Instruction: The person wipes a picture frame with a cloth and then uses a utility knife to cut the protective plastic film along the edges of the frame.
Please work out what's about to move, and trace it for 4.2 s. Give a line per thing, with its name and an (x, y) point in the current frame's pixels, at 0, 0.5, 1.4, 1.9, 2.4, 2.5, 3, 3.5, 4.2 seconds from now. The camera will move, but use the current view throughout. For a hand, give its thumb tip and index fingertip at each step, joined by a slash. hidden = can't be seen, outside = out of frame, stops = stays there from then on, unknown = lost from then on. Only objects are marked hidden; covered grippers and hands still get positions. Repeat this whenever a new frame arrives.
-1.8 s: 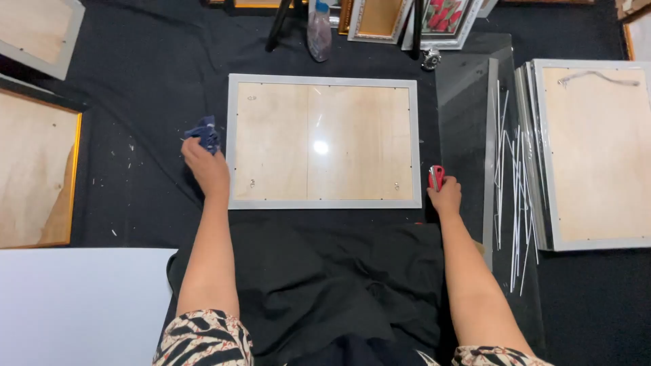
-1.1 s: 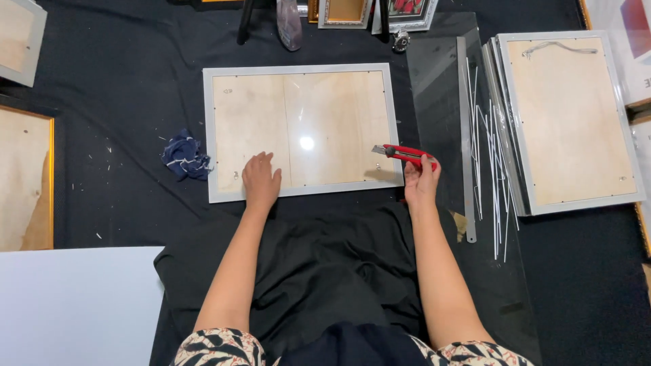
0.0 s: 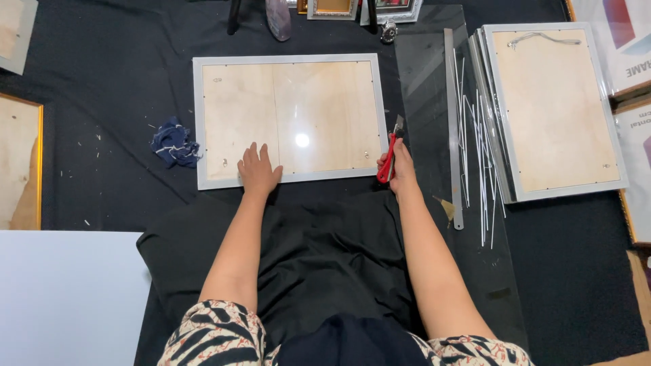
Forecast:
red utility knife: (391, 150) (384, 155) (374, 77) stops
left hand: (280, 166)/(264, 146) (302, 160)/(290, 141) (303, 160)/(296, 138) stops
right hand: (403, 136)/(389, 139) (385, 141)/(385, 143) (372, 77)/(376, 75) stops

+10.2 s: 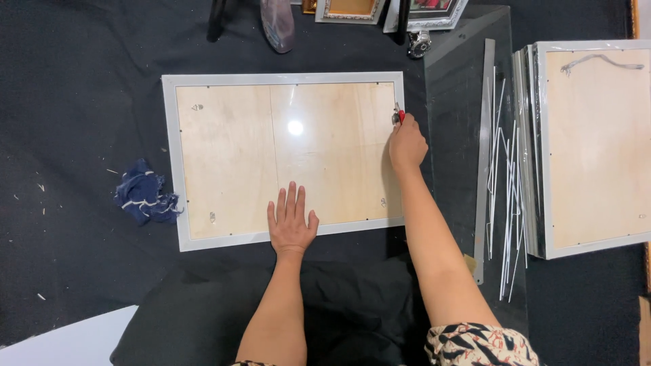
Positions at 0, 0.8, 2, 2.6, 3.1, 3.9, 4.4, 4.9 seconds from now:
red utility knife: (401, 119) (403, 121) (402, 123) (402, 121) (403, 125) (403, 123) (404, 135) (405, 141)
right hand: (400, 124)/(405, 120) (402, 126)/(407, 120) (401, 128)/(406, 123) (400, 127)/(406, 121) (401, 132)/(407, 126) (402, 128)/(406, 124) (403, 140)/(408, 136) (405, 146)/(409, 143)

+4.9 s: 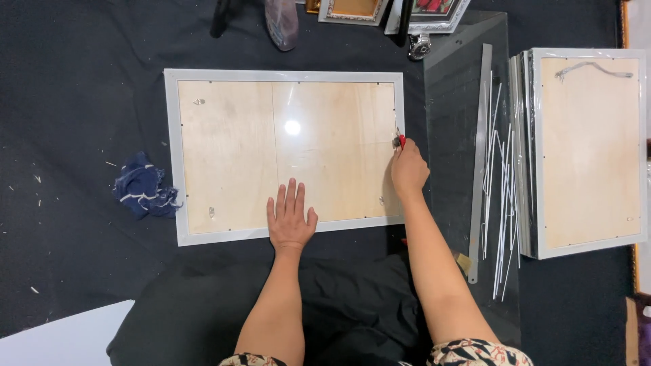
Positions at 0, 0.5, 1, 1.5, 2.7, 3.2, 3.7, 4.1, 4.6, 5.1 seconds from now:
red utility knife: (402, 143) (404, 158) (404, 170) (404, 172) (404, 187) (421, 175) (403, 123) (402, 126) (404, 153) (406, 177)
right hand: (401, 148)/(406, 145) (404, 165)/(407, 162) (404, 176)/(408, 175) (404, 178)/(409, 173) (405, 194)/(409, 192) (417, 179)/(422, 176) (400, 126)/(405, 121) (400, 130)/(406, 124) (403, 157)/(407, 152) (406, 184)/(409, 182)

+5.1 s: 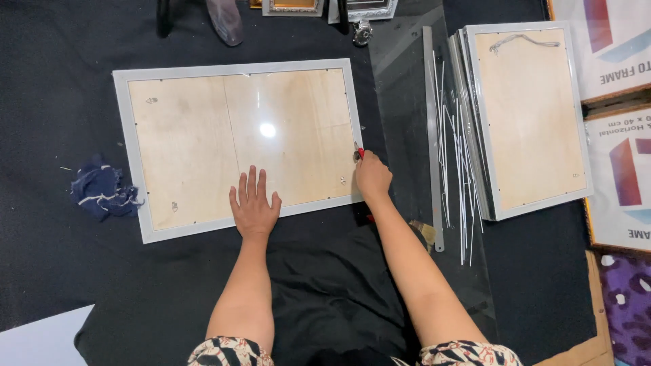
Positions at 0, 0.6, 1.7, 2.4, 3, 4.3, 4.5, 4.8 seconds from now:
red utility knife: (361, 156) (363, 165) (364, 170) (365, 168) (362, 168) (364, 180) (364, 181) (364, 186)
left hand: (274, 192)/(263, 170) (289, 210)/(263, 170) (290, 207)/(262, 172) stops
right hand: (362, 161)/(365, 160) (364, 170)/(367, 166) (365, 174)/(368, 168) (366, 174)/(369, 168) (364, 174)/(368, 172) (366, 186)/(371, 185) (367, 186)/(373, 186) (371, 191)/(374, 191)

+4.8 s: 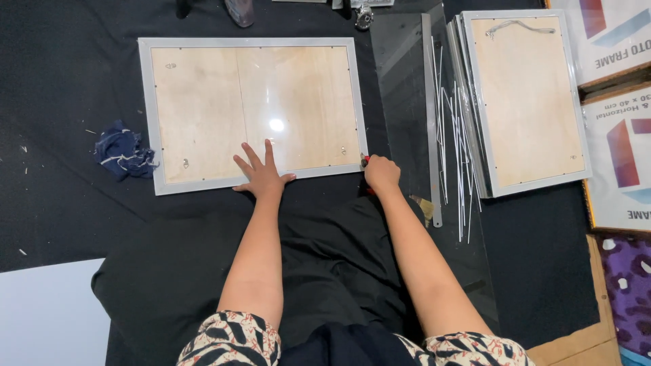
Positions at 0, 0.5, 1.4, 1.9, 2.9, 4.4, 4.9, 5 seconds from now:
red utility knife: (366, 162) (366, 168) (224, 175) (197, 180) (195, 182) (203, 180) (218, 178) (222, 178)
left hand: (291, 175)/(266, 141) (291, 176)/(266, 141) (176, 183)/(162, 163) (175, 185)/(164, 169) (178, 185)/(168, 169) (176, 185)/(167, 170) stops
right hand: (372, 165)/(375, 166) (372, 172)/(375, 174) (229, 180)/(226, 171) (203, 183)/(198, 174) (204, 183)/(196, 174) (212, 181)/(205, 173) (225, 179)/(219, 172) (229, 180)/(222, 172)

